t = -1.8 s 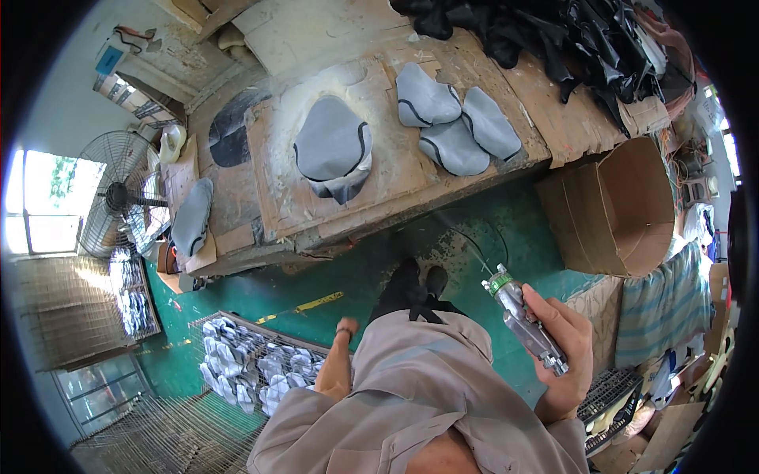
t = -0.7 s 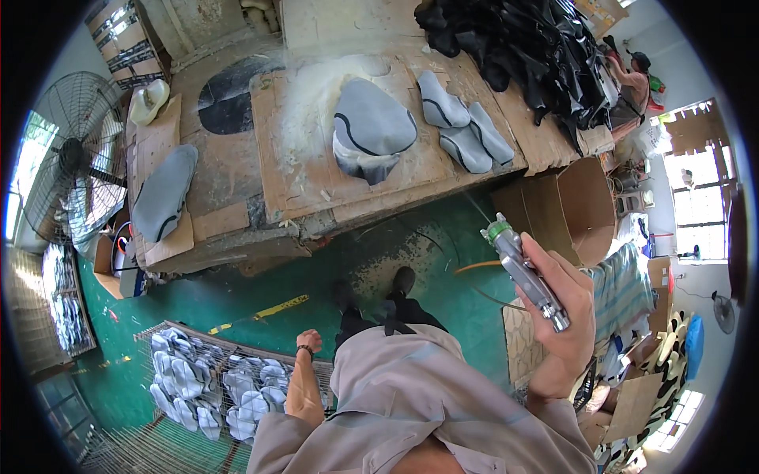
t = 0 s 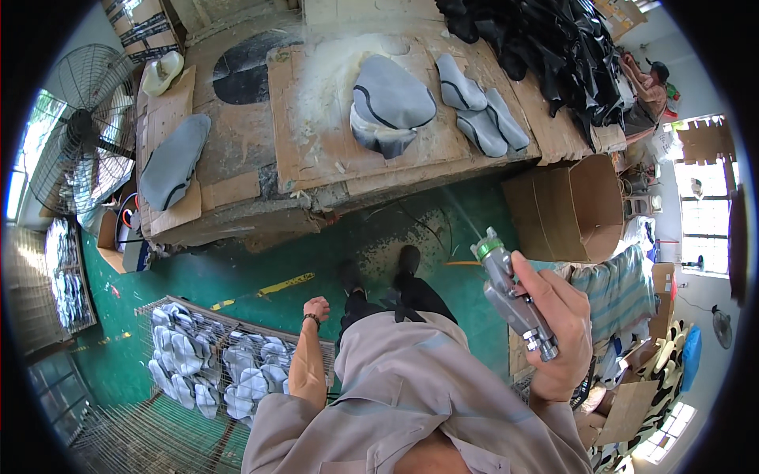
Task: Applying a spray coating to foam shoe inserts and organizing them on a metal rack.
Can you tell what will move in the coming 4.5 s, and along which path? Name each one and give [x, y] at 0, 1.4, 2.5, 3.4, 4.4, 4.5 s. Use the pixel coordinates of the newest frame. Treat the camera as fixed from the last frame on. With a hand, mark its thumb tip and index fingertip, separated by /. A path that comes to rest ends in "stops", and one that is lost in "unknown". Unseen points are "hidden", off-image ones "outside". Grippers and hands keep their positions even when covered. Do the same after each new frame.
metal spray gun with green collar: [515, 296] [601, 216] [567, 181] [580, 216] [603, 178] [602, 178]
gray foam insert with black trim: [393, 92] [393, 92] [405, 84] [494, 70] [486, 83] [486, 83]
left hand: [324, 299]/[325, 296] [364, 124]/[351, 107] [388, 107]/[387, 99] [486, 82]/[480, 68] [361, 279]/[361, 277] [359, 279]/[359, 276]
right hand: [524, 316]/[520, 253] [600, 231]/[602, 195] [576, 201]/[564, 160] [579, 231]/[584, 200] [616, 203]/[597, 163] [614, 201]/[596, 161]

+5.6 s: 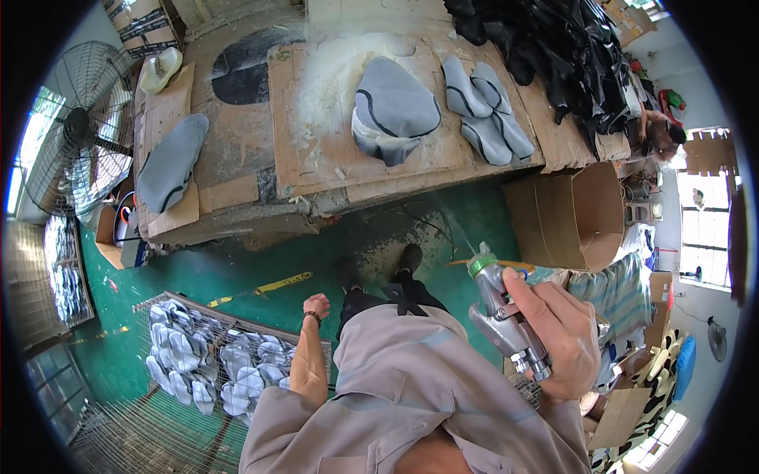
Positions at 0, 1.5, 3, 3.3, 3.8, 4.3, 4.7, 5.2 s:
metal spray gun with green collar: [508, 313] [592, 255] [595, 232] [588, 233] [585, 240] [587, 241] [604, 250] [615, 235]
gray foam insert with black trim: [396, 98] [396, 98] [438, 82] [486, 45] [540, 72] [514, 100] stops
left hand: [323, 296]/[325, 293] [337, 270]/[337, 266] [444, 61]/[436, 52] [497, 26]/[485, 17] [535, 67]/[531, 60] [513, 113]/[510, 94] [433, 198]/[429, 193] [361, 318]/[357, 315]
right hand: [516, 335]/[518, 264] [592, 281]/[587, 230] [594, 250]/[599, 212] [586, 252]/[592, 215] [582, 257]/[592, 226] [585, 258]/[594, 226] [606, 274]/[605, 230] [621, 256]/[609, 215]

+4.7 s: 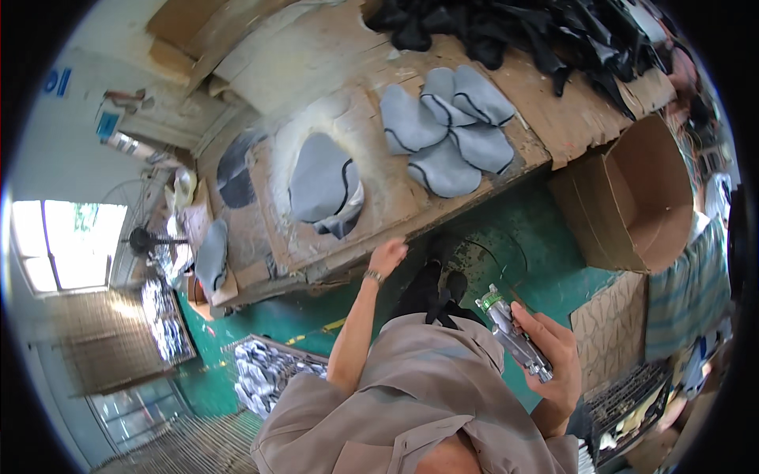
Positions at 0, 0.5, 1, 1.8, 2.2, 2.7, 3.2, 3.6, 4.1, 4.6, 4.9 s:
metal spray gun with green collar: [515, 334] [478, 334] [321, 365] [306, 418] [358, 399] [385, 376] [434, 379] [471, 350] [518, 332] [527, 310] [533, 311]
gray foam insert with black trim: [320, 178] [320, 178] [320, 178] [320, 178] [320, 178] [320, 178] [320, 178] [320, 178] [321, 177] [373, 72] [483, 28]
left hand: [404, 249]/[404, 242] [377, 356]/[376, 353] [349, 323]/[351, 320] [353, 336]/[355, 334] [356, 335]/[359, 332] [363, 332]/[365, 329] [346, 288]/[346, 283] [307, 223]/[296, 212] [300, 212]/[294, 205] [329, 70]/[322, 63] [455, 25]/[450, 18]
right hand: [522, 367]/[517, 302] [476, 372]/[482, 296] [336, 391]/[309, 330] [322, 435]/[291, 397] [371, 410]/[345, 374] [398, 394]/[378, 344] [452, 395]/[426, 346] [484, 373]/[471, 317] [531, 352]/[517, 302] [529, 333]/[534, 282] [529, 336]/[545, 287]

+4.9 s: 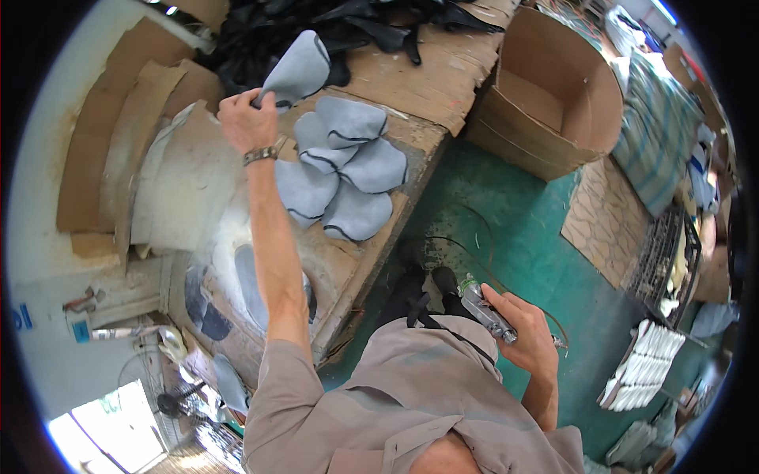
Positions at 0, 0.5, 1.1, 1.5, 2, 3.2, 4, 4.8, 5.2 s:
metal spray gun with green collar: [487, 313] [495, 317] [496, 355] [464, 375] [359, 416] outside [396, 410] [372, 442] [401, 415]
gray foam insert with black trim: [296, 71] [423, 129] [418, 135] stops
left hand: [268, 94]/[259, 92] [421, 151]/[409, 146] [390, 271]/[385, 260] [404, 383]/[406, 383] [381, 376]/[380, 373] [378, 384]/[378, 379] [367, 372]/[367, 368] [374, 375]/[374, 371] [279, 326]/[262, 324]
right hand: [498, 333]/[485, 288] [494, 332]/[498, 291] [516, 373]/[484, 330] [482, 409]/[452, 344] [377, 436]/[339, 389] outside/[326, 465] [409, 415]/[377, 397] [395, 456]/[354, 428] [429, 420]/[377, 403]

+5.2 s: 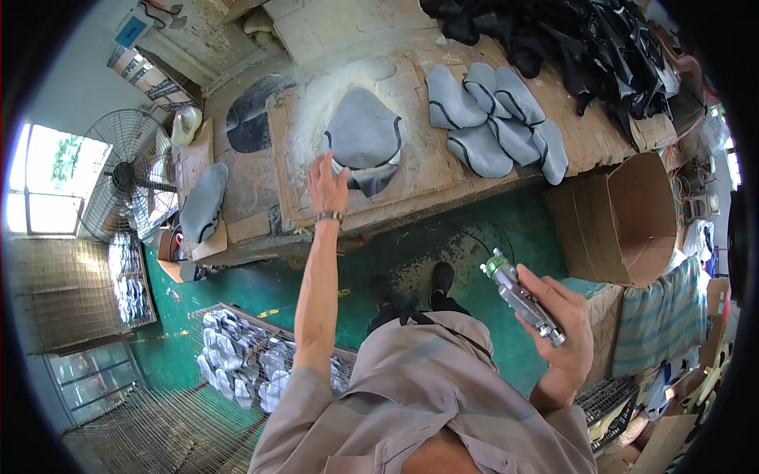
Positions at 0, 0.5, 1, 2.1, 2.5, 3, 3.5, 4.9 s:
metal spray gun with green collar: [523, 299] [534, 299] [503, 282] [366, 250] [406, 235] [487, 276] [448, 306] [501, 342]
gray foam insert with black trim: [363, 128] [363, 130] [338, 144] [257, 133] stops
left hand: [343, 171]/[331, 154] [341, 173]/[336, 164] [295, 147]/[290, 140] [263, 156]/[250, 148] [252, 182]/[240, 179] [346, 326]/[346, 324] [341, 310]/[342, 306] [347, 290]/[351, 286]
right hand: [537, 322]/[525, 265] [545, 315]/[536, 267] [505, 300]/[502, 253] [370, 267]/[364, 216] [413, 251]/[416, 191] [494, 301]/[492, 240] [459, 323]/[456, 261] [504, 358]/[513, 310]

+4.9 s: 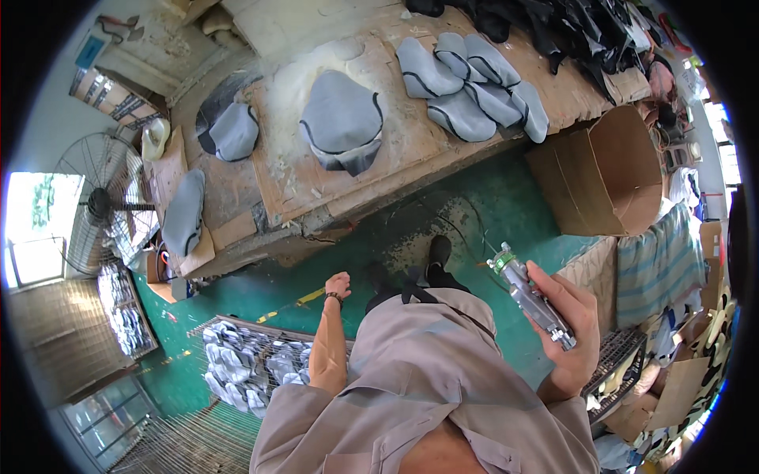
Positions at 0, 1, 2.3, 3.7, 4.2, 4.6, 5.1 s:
metal spray gun with green collar: [531, 297] [553, 201] [570, 217] [409, 218] [381, 211] [382, 198] [402, 178]
gray foam insert with black trim: [342, 111] [342, 111] [342, 111] [200, 94] [209, 142] stops
left hand: [345, 278]/[348, 273] [367, 306]/[366, 304] [319, 158]/[305, 145] [177, 101]/[173, 101] [210, 169]/[203, 163] [208, 181]/[209, 181] [237, 215]/[238, 208]
right hand: [536, 314]/[538, 261] [571, 241]/[542, 164] [584, 243]/[566, 184] [413, 235]/[402, 192] [383, 224]/[380, 188] [382, 212]/[372, 183] [400, 189]/[389, 162]

